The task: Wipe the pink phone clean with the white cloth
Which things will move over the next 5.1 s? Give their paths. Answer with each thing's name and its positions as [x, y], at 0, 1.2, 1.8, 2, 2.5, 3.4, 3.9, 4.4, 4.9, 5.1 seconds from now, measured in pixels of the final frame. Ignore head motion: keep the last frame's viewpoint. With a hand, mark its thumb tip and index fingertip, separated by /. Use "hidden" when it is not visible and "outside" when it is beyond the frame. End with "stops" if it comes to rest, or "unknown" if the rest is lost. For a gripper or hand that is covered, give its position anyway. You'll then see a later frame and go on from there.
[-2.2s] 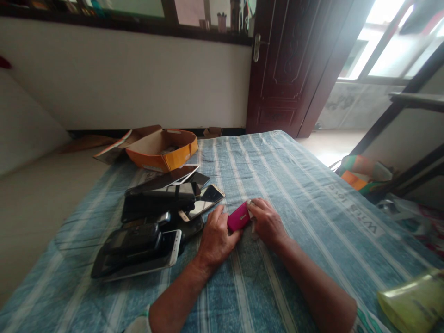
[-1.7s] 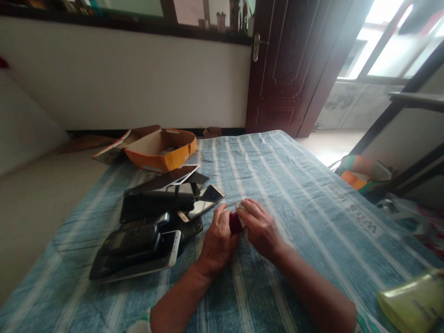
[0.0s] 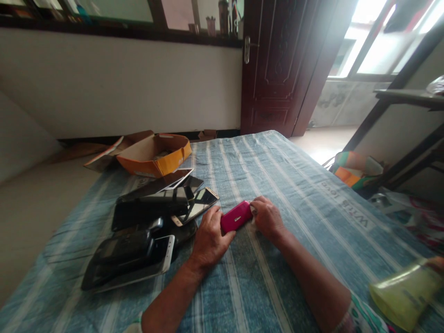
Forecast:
pink phone: [236, 216] [246, 201] [233, 211] [230, 210] [230, 213] [230, 211] [227, 207] [233, 211] [227, 206] [228, 207]
white cloth: [253, 210] [260, 200] [242, 222] [240, 224] [241, 221] [242, 221] [243, 225] [246, 217] [244, 222] [245, 224]
left hand: [230, 230]/[226, 216] [248, 207]/[246, 185] [240, 211]/[233, 192] [233, 212]/[231, 195] [237, 212]/[233, 197] [237, 211]/[232, 196] [234, 209]/[229, 195] [241, 213]/[234, 195] [235, 210]/[232, 192] [233, 210]/[233, 194]
right hand: [256, 210]/[248, 212] [264, 196]/[255, 187] [241, 207]/[231, 203] [239, 212]/[228, 206] [240, 211]/[230, 206] [242, 210]/[230, 202] [241, 212]/[229, 210] [246, 206]/[235, 198] [242, 210]/[230, 208] [242, 210]/[231, 212]

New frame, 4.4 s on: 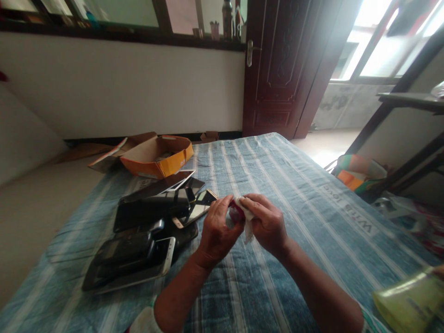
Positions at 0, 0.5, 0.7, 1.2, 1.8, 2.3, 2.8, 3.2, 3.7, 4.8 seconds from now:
white cloth: [248, 220] [245, 226] [246, 228] [249, 221] [246, 220] [248, 219] [238, 222] [230, 216] [249, 215] [236, 216]
left hand: [242, 216]/[236, 197] [236, 213]/[233, 195] [235, 213]/[234, 197] [236, 207]/[225, 197] [233, 209]/[231, 214] [236, 216]/[232, 208] [232, 218]/[233, 212] [230, 217]/[232, 218] stops
right hand: [248, 209]/[237, 201] [243, 213]/[232, 211] [243, 214]/[232, 215] [252, 209]/[239, 203] [248, 210]/[239, 208] [250, 208]/[242, 207] [237, 217]/[232, 214] [231, 219]/[229, 220] [251, 217]/[246, 215] [236, 219]/[234, 218]

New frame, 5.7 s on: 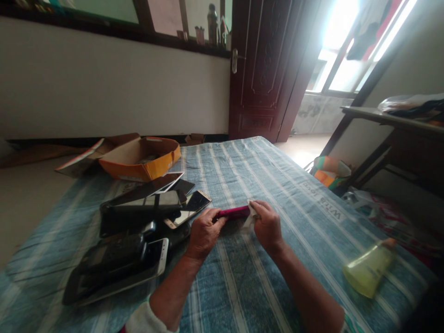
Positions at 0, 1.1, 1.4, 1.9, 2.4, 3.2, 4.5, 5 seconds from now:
pink phone: [233, 213] [234, 211] [234, 211] [236, 210] [238, 212] [239, 212] [243, 209] [241, 208]
white cloth: [250, 216] [251, 216] [250, 217] [251, 221] [244, 224] [245, 221] [251, 218] [249, 217]
left hand: [225, 216]/[225, 215] [226, 216]/[225, 215] [226, 216]/[225, 215] [227, 215]/[227, 211] [236, 212]/[240, 210] [237, 213]/[240, 208] [236, 216]/[240, 205] [234, 218]/[238, 205]
right hand: [259, 210]/[246, 203] [259, 213]/[247, 204] [258, 215]/[247, 202] [259, 214]/[247, 206] [250, 211]/[239, 204] [250, 211]/[240, 204] [260, 214]/[248, 204] [258, 214]/[247, 202]

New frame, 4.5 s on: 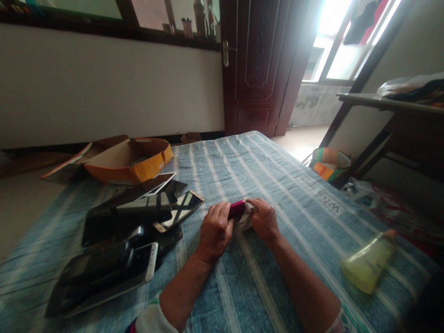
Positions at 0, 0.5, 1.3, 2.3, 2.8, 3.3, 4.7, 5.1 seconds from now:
pink phone: [236, 208] [234, 208] [230, 208] [225, 206] [221, 213] [220, 214] [226, 210] [228, 210]
white cloth: [246, 216] [244, 216] [240, 218] [218, 213] [225, 207] [224, 208] [238, 214] [240, 213]
left hand: [229, 216]/[233, 204] [227, 218]/[231, 204] [228, 215]/[230, 200] [223, 222]/[219, 196] [223, 225]/[220, 198] [223, 224]/[222, 198] [225, 222]/[223, 200] [225, 221]/[225, 202]
right hand: [254, 212]/[242, 202] [252, 212]/[241, 200] [251, 211]/[240, 201] [220, 219]/[217, 224] [227, 215]/[225, 221] [226, 216]/[223, 221] [246, 208]/[238, 210] [247, 210]/[239, 206]

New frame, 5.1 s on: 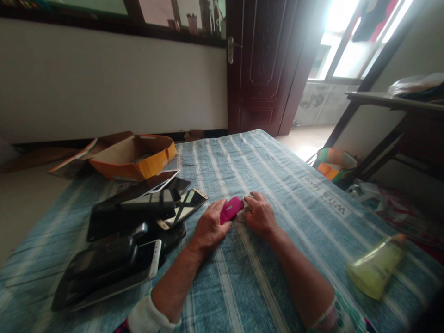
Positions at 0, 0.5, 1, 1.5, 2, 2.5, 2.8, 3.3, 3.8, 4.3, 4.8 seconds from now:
pink phone: [231, 209] [237, 205] [239, 205] [230, 203] [233, 204] [224, 202] [225, 200] [229, 203] [235, 206] stops
white cloth: [243, 212] [247, 206] [248, 201] [248, 208] [248, 205] [249, 204] [245, 205] [249, 201] [251, 198] [253, 195] [248, 194]
left hand: [228, 220]/[228, 201] [237, 212]/[236, 203] [235, 214]/[237, 189] [232, 209]/[229, 188] [236, 209]/[234, 190] [231, 201]/[220, 183] [229, 198]/[220, 186] [228, 198]/[217, 197] [230, 204]/[226, 206] [236, 205]/[231, 205] [230, 207]/[231, 200]
right hand: [250, 209]/[243, 205] [251, 208]/[241, 205] [250, 203]/[240, 194] [244, 207]/[238, 202] [244, 206]/[237, 199] [247, 205]/[241, 197] [244, 207]/[238, 200] [251, 204]/[243, 196] [253, 200]/[247, 192] [256, 199]/[249, 189] [252, 199]/[242, 191]

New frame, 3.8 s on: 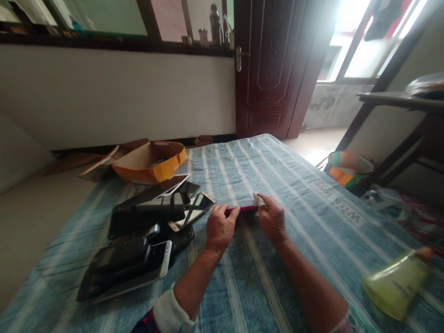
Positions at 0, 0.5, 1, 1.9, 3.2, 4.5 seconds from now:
white cloth: [258, 202] [260, 199] [255, 198] [245, 208] [240, 203] [257, 201]
right hand: [260, 204]/[254, 196] [263, 203]/[256, 193] [259, 203]/[249, 195] [247, 209]/[240, 205] [240, 210]/[235, 205] [259, 203]/[253, 198]

